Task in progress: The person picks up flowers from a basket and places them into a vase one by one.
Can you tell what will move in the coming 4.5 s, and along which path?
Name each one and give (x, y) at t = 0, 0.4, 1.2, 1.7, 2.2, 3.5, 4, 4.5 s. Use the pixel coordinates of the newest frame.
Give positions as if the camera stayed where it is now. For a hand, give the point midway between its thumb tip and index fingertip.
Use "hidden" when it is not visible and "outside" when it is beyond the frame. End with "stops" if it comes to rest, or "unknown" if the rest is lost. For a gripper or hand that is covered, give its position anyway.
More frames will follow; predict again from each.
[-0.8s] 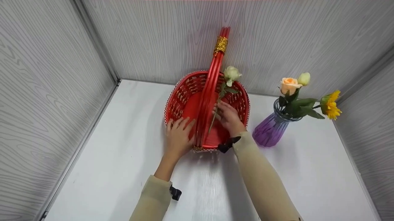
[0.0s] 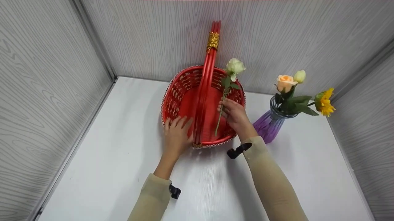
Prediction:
white rose with green stem: (227, 88) (233, 87) (246, 88) (253, 93) (292, 88) (368, 115) (332, 95) (306, 92)
right hand: (219, 97) (225, 99) (239, 105) (251, 112) (271, 110) (322, 107) (297, 105) (286, 103)

